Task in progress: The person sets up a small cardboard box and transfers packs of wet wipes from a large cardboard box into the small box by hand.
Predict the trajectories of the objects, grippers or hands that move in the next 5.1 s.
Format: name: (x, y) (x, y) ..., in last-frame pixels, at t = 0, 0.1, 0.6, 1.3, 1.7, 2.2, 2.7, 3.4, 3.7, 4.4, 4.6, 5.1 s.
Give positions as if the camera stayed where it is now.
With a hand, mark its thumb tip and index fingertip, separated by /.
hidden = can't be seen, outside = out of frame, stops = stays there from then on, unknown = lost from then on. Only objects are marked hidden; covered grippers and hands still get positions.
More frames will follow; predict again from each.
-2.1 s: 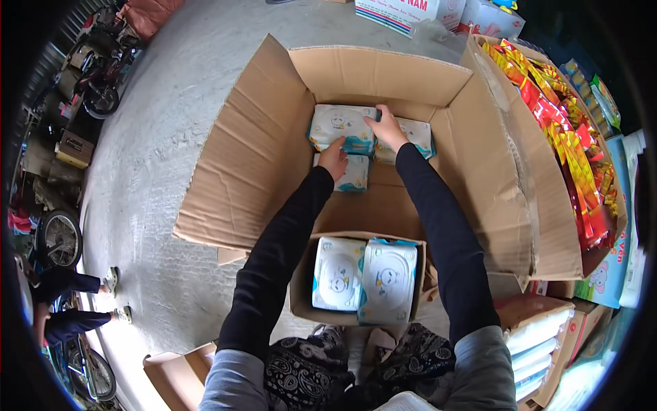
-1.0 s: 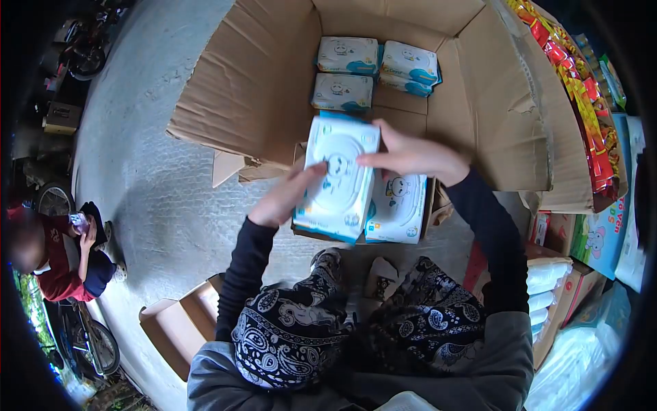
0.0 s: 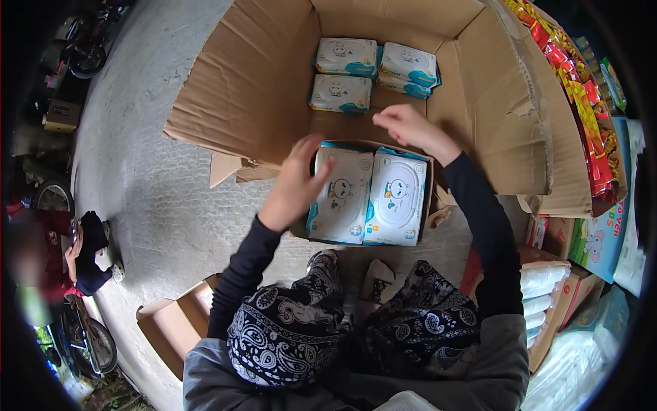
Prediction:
white and teal wet wipes pack: (341, 92) (341, 92) (342, 93) (348, 116) (366, 79) (343, 193) (342, 196) (336, 200) stops
white and teal wet wipes pack: (346, 57) (346, 57) (346, 57) (346, 57) (346, 57) (346, 57) (346, 57) (349, 54) (346, 60) (404, 93) (441, 162) (403, 198)
left hand: (328, 158)/(318, 136) (341, 122)/(338, 110) (332, 97)/(333, 98) (348, 103)/(344, 110) (362, 63)/(364, 77) (345, 197)/(337, 175) (321, 180)/(312, 153) (340, 57)/(340, 69) (343, 59)/(346, 63) (407, 90)/(404, 83) (439, 158)/(438, 141) (397, 164)/(396, 147)
right hand: (375, 124)/(378, 130) (384, 107)/(384, 115) (370, 85)/(373, 87) (357, 108)/(355, 119) (378, 72)/(375, 79) (357, 202)/(370, 140) (368, 168)/(386, 140) (366, 49)/(373, 39) (357, 54)/(369, 52) (419, 70)/(409, 70) (461, 142)/(453, 122) (419, 188)/(433, 160)

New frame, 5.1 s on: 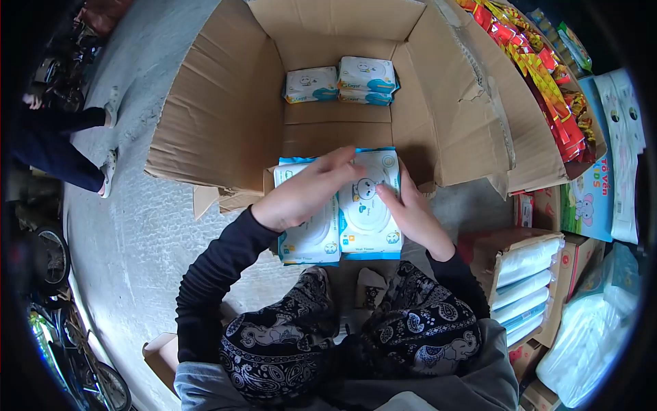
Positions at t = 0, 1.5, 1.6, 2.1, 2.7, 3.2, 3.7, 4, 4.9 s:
white and teal wet wipes pack: (366, 74) (357, 88) (357, 93) (338, 89) (316, 205) (313, 210) stops
white and teal wet wipes pack: (365, 97) (365, 97) (365, 97) (365, 97) (365, 97) (365, 97) (365, 97) (363, 84) (347, 120)
left hand: (352, 170)/(353, 155) (354, 92)/(358, 94) (349, 89)/(353, 94) (322, 78)/(324, 92) (295, 218)/(286, 198) (285, 214)/(279, 185) (272, 99)/(285, 94) (332, 101)/(331, 102) (335, 118)/(340, 119)
right hand: (380, 189)/(393, 161) (360, 81)/(380, 77) (355, 86)/(372, 87) (338, 73)/(354, 73) (319, 205)/(343, 139) (326, 204)/(347, 144) (357, 65)/(366, 67) (359, 82)/(367, 78) (346, 108)/(347, 115)

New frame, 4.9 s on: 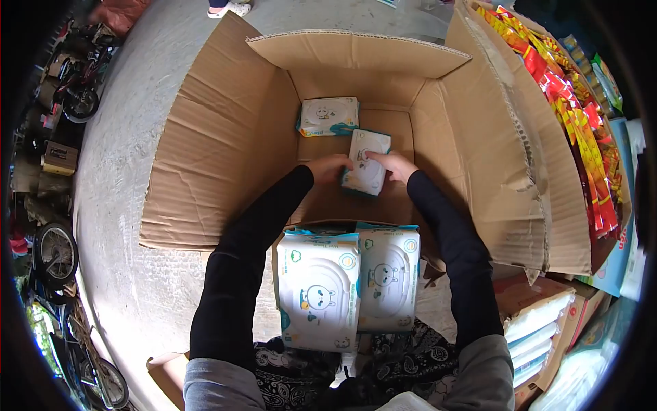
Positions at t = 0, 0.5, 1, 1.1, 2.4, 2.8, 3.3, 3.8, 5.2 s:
white and teal wet wipes pack: (366, 162) (380, 132) (416, 289) (407, 291) stops
white and teal wet wipes pack: (328, 116) (328, 116) (328, 116) (328, 116) (328, 116) (327, 117) (326, 130) (337, 153) (350, 327)
left hand: (353, 163)/(359, 162) (362, 118)/(367, 127) (378, 320)/(364, 243) (372, 317)/(362, 242) (312, 135)/(318, 140) (316, 141)/(321, 145) (322, 142)/(326, 147) (328, 144)/(333, 153) (334, 338)/(301, 291)
right hand: (366, 151)/(366, 157) (391, 109)/(376, 116) (440, 284)/(435, 245) (428, 286)/(432, 244) (366, 121)/(368, 111) (363, 140)/(351, 122) (348, 126)/(351, 113) (351, 144)/(352, 151) (378, 340)/(416, 257)

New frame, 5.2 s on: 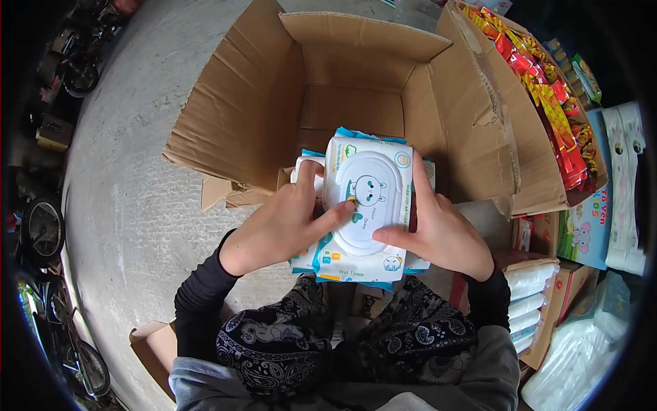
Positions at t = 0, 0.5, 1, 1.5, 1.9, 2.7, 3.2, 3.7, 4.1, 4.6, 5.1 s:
white and teal wet wipes pack: (400, 214) (400, 214) (400, 214) (400, 214) (400, 214) (400, 214) (400, 214) (400, 214) (400, 214) (403, 213) (427, 135)
white and teal wet wipes pack: (364, 208) (364, 208) (370, 196) (359, 83) (350, 111) (332, 102) (326, 96) (329, 89) stops
left hand: (354, 208)/(320, 181) (316, 206)/(306, 186) (346, 208)/(331, 193) (330, 79)/(337, 97) (337, 100)/(342, 105) (327, 114)/(321, 113) (328, 104)/(333, 102) (322, 98)/(327, 101) (379, 110)/(383, 122) (382, 188)/(379, 166) (394, 111)/(396, 115)
right hand: (388, 230)/(414, 151) (426, 213)/(428, 180) (407, 212)/(415, 156) (379, 57)/(366, 67) (362, 98)/(355, 104) (343, 102)/(343, 105) (347, 103)/(348, 104) (359, 87)/(359, 87) (427, 94)/(415, 82) (429, 242)/(421, 228) (473, 146)/(449, 146)

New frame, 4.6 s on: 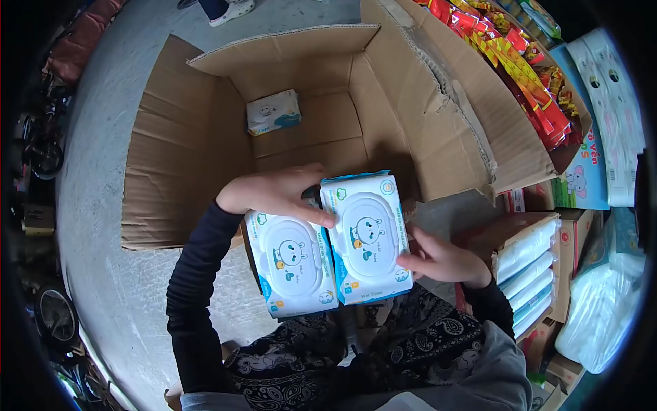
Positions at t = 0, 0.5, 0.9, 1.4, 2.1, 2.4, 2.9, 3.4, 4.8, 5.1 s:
white and teal wet wipes pack: (293, 260) (293, 260) (293, 260) (293, 260) (293, 260) (293, 260) (289, 259) (252, 245) (276, 175) (275, 174)
white and teal wet wipes pack: (366, 238) (364, 164) (284, 115) (275, 141) stops
left hand: (332, 225)/(329, 193) (311, 145)/(325, 138) (259, 125)/(265, 121) (264, 150)/(268, 157) (257, 140)/(256, 134) (239, 216)/(246, 203) (274, 211)/(275, 205) (208, 191)/(218, 187) (260, 171)/(266, 174) (265, 152)/(272, 156)
right hand: (402, 264)/(393, 245) (423, 151)/(398, 154) (301, 94)/(291, 98) (295, 143)/(292, 137) (318, 96)/(308, 96) (326, 187)/(318, 185) (330, 305)/(322, 312) (351, 316)/(323, 271) (299, 162)/(296, 160) (329, 115)/(319, 112)

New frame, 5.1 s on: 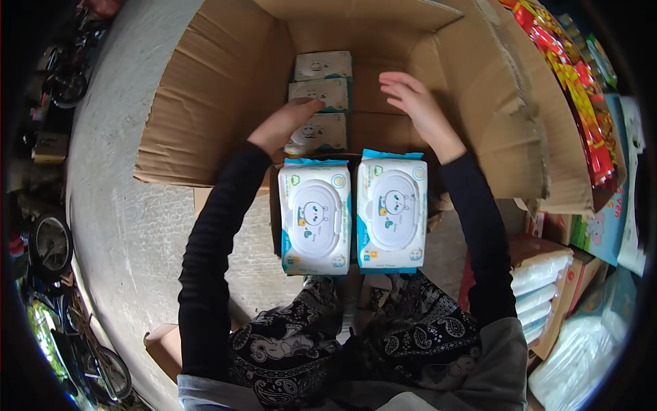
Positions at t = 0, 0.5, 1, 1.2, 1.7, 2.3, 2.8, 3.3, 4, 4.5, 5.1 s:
white and teal wet wipes pack: (315, 217) (315, 217) (315, 217) (315, 217) (315, 217) (315, 217) (315, 217) (318, 218) (333, 114) (318, 96) (320, 90)
white and teal wet wipes pack: (392, 213) (394, 216) (403, 207) (393, 141) (323, 68) (322, 59) stops
left hand: (315, 104)/(320, 110) (413, 170)/(399, 165) (407, 145)/(388, 150) (356, 83)/(354, 107) (308, 64)/(305, 64) (307, 65)/(292, 61) (312, 102)/(311, 101) (327, 167)/(328, 160) (288, 76)/(301, 91) (298, 86)/(300, 93) (309, 88)/(298, 76)
right hand: (395, 83)/(383, 78) (411, 288)/(396, 275) (442, 287)/(417, 255) (449, 212)/(428, 178) (347, 72)/(347, 69) (342, 76)/(358, 56) (362, 98)/(349, 90) (331, 285)/(316, 274) (378, 144)/(364, 136) (344, 97)/(339, 95) (350, 95)/(349, 92)

